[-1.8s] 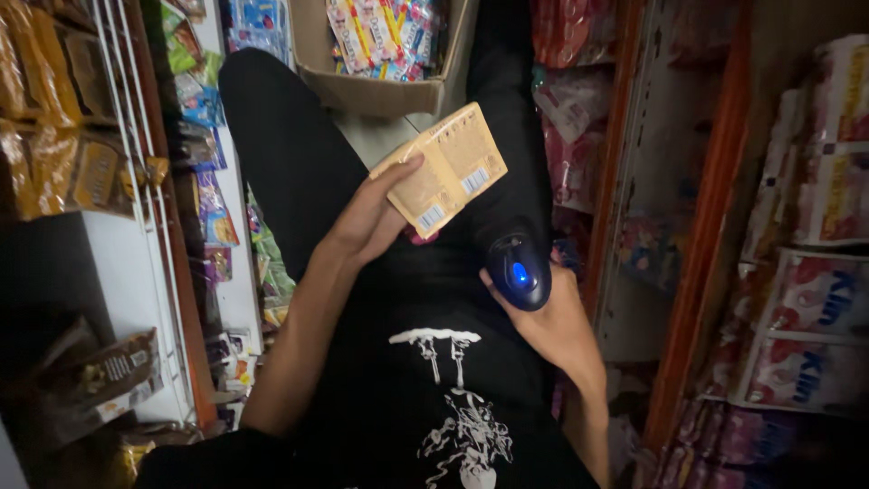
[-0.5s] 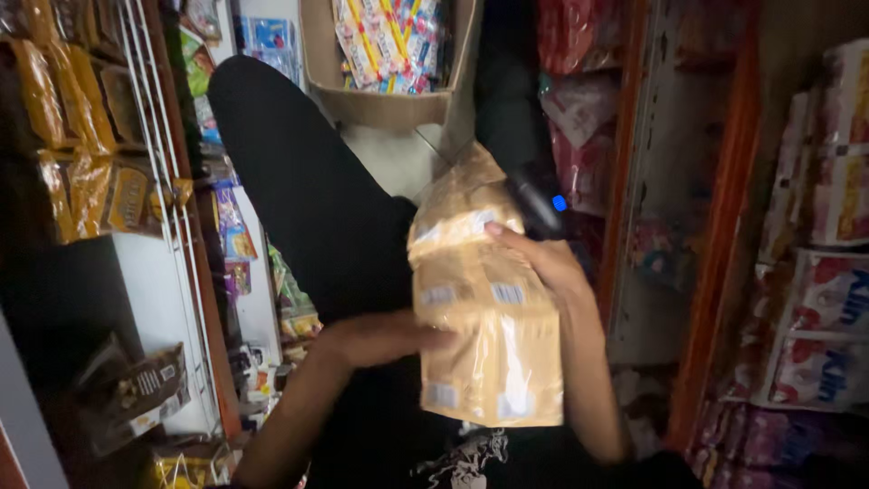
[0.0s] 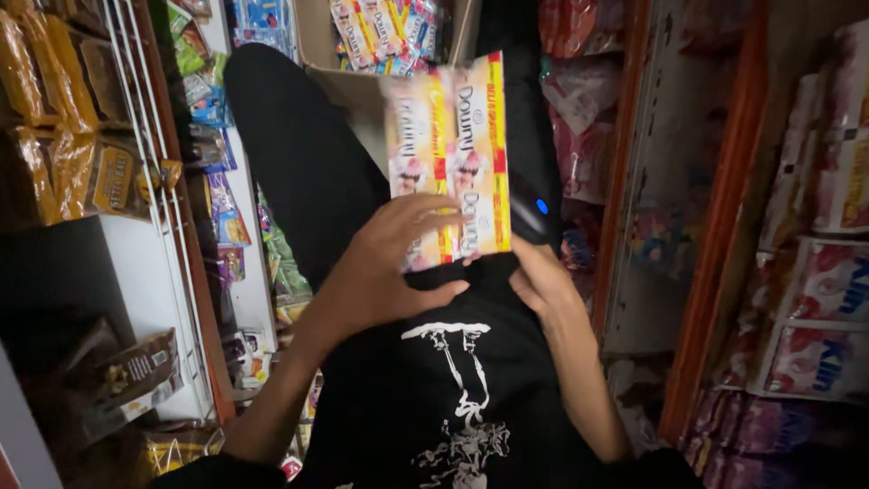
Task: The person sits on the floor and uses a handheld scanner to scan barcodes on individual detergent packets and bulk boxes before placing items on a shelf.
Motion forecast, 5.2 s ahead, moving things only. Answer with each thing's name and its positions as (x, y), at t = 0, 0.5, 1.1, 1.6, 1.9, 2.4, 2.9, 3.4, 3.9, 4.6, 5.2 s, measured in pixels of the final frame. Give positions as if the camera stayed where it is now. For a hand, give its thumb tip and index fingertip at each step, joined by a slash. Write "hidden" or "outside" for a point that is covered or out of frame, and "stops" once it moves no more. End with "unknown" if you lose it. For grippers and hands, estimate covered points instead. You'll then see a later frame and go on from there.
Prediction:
black handheld barcode scanner: (530, 212) (573, 205) (645, 176) (627, 171) (580, 169) (543, 167) (631, 175) (606, 197) (557, 180) (531, 177) hidden
peach Downy sachet strip: (448, 166) (453, 202) (481, 180) (476, 127) (485, 200) (452, 200) (493, 169) (517, 133) (475, 213) (445, 200) (485, 120)
left hand: (458, 287)/(463, 217) (423, 229)/(429, 209) (446, 206)/(457, 181) (419, 104)/(420, 60) (469, 219)/(473, 180) (446, 232)/(418, 180) (446, 183)/(458, 161) (462, 41)/outside (460, 234)/(460, 181) (424, 237)/(413, 184) (463, 116)/(439, 27)
right hand: (500, 227)/(485, 222) (524, 199)/(516, 199) (525, 198)/(536, 146) (530, 199)/(557, 158) (525, 197)/(543, 170) (495, 193)/(503, 177) (550, 203)/(557, 181) (509, 206)/(529, 155) (514, 198)/(545, 161) (485, 205)/(506, 166) (537, 115)/(531, 114)

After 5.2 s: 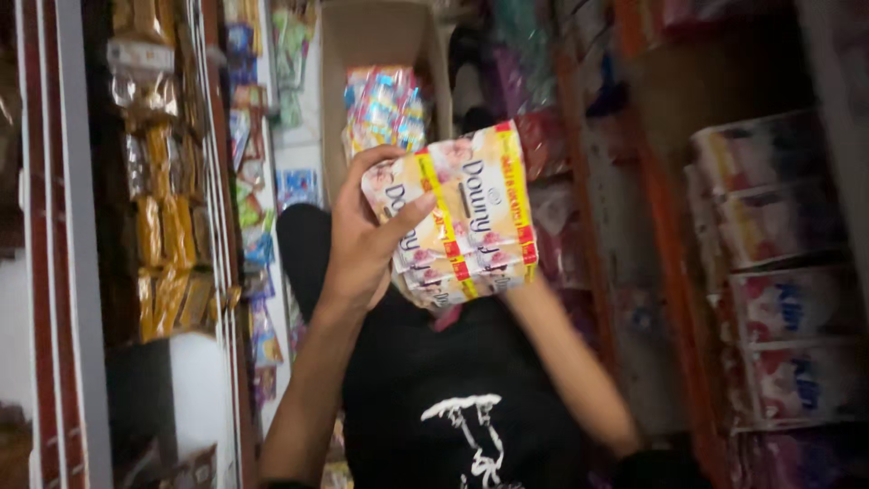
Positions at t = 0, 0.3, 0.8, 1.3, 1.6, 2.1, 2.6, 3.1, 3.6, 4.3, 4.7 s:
black handheld barcode scanner: hidden hidden hidden outside outside outside outside (724, 5) outside (537, 46) (451, 85)
peach Downy sachet strip: (458, 215) (494, 228) (611, 246) (717, 38) outside outside outside outside outside hidden hidden
left hand: (427, 206)/(405, 160) (471, 209)/(458, 168) (625, 295)/(653, 222) (686, 208)/(679, 90) outside outside outside outside outside (445, 115)/(434, 113) (380, 157)/(351, 177)
right hand: (501, 206)/(498, 207) (493, 201)/(473, 195) (660, 211)/(621, 185) outside outside outside outside (681, 12)/(701, 9) outside (516, 58)/(520, 79) (433, 97)/(442, 104)

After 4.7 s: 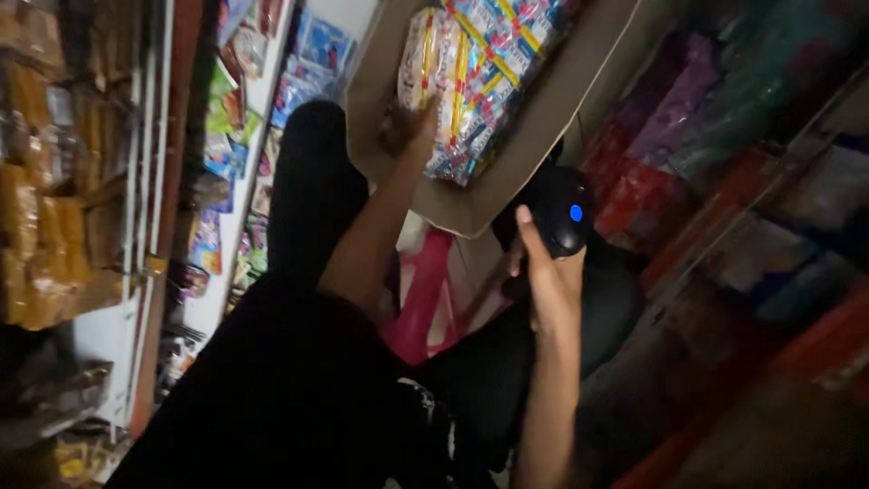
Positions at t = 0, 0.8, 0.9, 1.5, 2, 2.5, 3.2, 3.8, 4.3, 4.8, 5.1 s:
black handheld barcode scanner: (559, 211) (572, 241) (572, 248) (618, 433) outside outside outside outside outside outside outside
peach Downy sachet strip: (430, 65) (477, 172) (470, 201) (461, 402) outside outside outside outside outside outside outside
left hand: (441, 96)/(393, 95) (485, 193)/(462, 149) (474, 211)/(457, 169) (413, 458)/(447, 404) outside outside outside outside outside outside outside
right hand: (523, 211)/(529, 221) (532, 234)/(537, 245) (534, 248)/(537, 251) (536, 346)/(506, 327) outside outside outside outside outside outside outside

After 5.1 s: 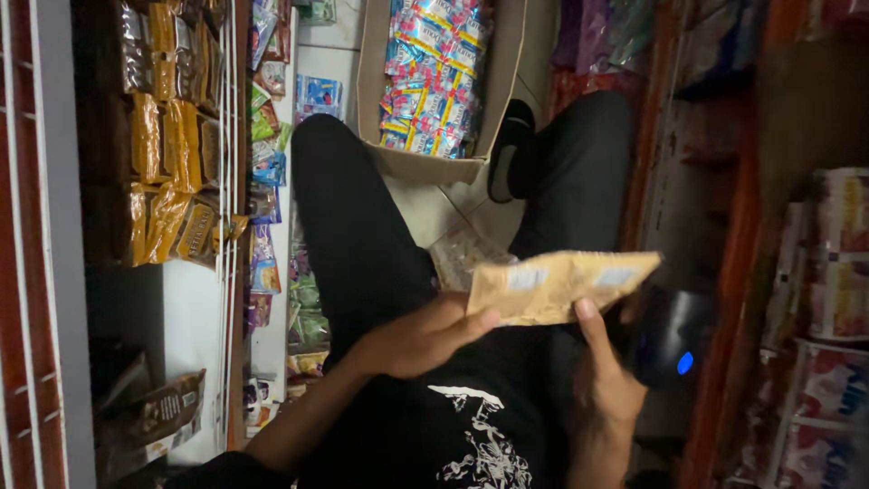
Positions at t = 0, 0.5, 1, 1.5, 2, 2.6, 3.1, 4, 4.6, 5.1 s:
black handheld barcode scanner: (671, 337) (600, 290) (586, 306) (531, 305) (616, 324) (539, 313) (499, 323) (547, 296) (562, 308) (522, 344)
peach Downy sachet strip: (559, 288) (495, 186) (497, 201) (519, 225) (482, 229) (456, 200) (488, 219) (462, 210) (477, 235) (481, 213)
left hand: (493, 317)/(524, 307) (453, 212)/(484, 208) (456, 213)/(485, 210) (473, 239)/(497, 243) (365, 245)/(439, 250) (416, 205)/(458, 200) (458, 224)/(492, 224) (418, 215)/(451, 203) (396, 219)/(457, 224) (430, 222)/(509, 180)
right hand: (581, 308)/(628, 283) (554, 288)/(559, 302) (541, 296)/(548, 317) (491, 313)/(498, 325) (535, 310)/(550, 297) (502, 318)/(518, 330) (468, 336)/(489, 346) (511, 302)/(524, 311) (515, 305)/(560, 311) (484, 345)/(497, 357)

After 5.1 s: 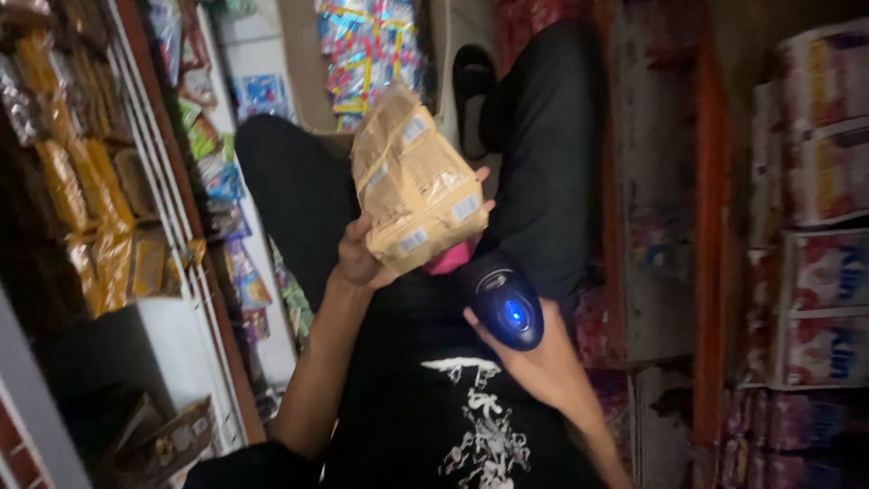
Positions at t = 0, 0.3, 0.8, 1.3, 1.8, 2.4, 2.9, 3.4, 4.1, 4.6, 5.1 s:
black handheld barcode scanner: (506, 304) (477, 305) (586, 237) (578, 218) (556, 260) (525, 283) (562, 227) (533, 265) (554, 242) (533, 276) (484, 301)
peach Downy sachet strip: (418, 187) (450, 171) (475, 189) (444, 172) (434, 132) (465, 139) (441, 176) (430, 190) (442, 222) (435, 197) (433, 189)
left hand: (359, 214)/(444, 144) (393, 182)/(445, 149) (398, 166)/(482, 165) (398, 199)/(435, 157) (372, 183)/(408, 123) (373, 179)/(439, 130) (371, 212)/(438, 160) (340, 174)/(412, 151) (325, 191)/(441, 164) (395, 195)/(422, 172) (413, 200)/(432, 179)
right hand: (468, 316)/(486, 323) (449, 325)/(469, 327) (534, 253)/(560, 233) (530, 233)/(546, 229) (518, 277)/(535, 270) (496, 303)/(509, 301) (495, 226)/(515, 212) (501, 279)/(516, 283) (507, 258)/(546, 205) (498, 292)/(515, 296) (459, 320)/(477, 317)

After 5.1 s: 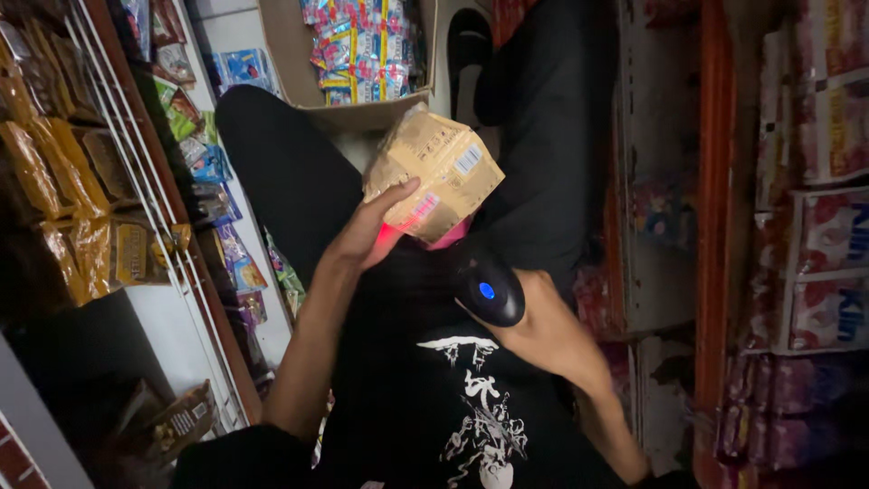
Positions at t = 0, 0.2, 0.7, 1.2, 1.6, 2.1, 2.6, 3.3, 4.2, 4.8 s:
black handheld barcode scanner: (489, 285) (575, 246) (662, 232) (660, 212) (659, 198) (658, 181) (688, 233) (804, 345) (658, 255) (688, 260)
peach Downy sachet strip: (432, 174) (458, 196) (523, 202) (623, 273) (656, 265) (492, 153) (545, 193) (591, 204) (558, 206) (566, 229)
left hand: (412, 186)/(430, 164) (424, 200)/(447, 172) (508, 226)/(515, 200) (509, 211)/(513, 184) (424, 133)/(498, 122) (518, 210)/(507, 167) (500, 210)/(492, 170) (451, 179)/(487, 154) (513, 215)/(513, 161) (536, 235)/(530, 169)
right hand: (464, 306)/(482, 301) (531, 253)/(570, 241) (561, 249)/(587, 231) (719, 312)/(761, 290) (725, 296)/(757, 285) (582, 187)/(605, 187) (621, 235)/(642, 225) (658, 313)/(763, 287) (602, 248)/(620, 246) (629, 274)/(633, 239)

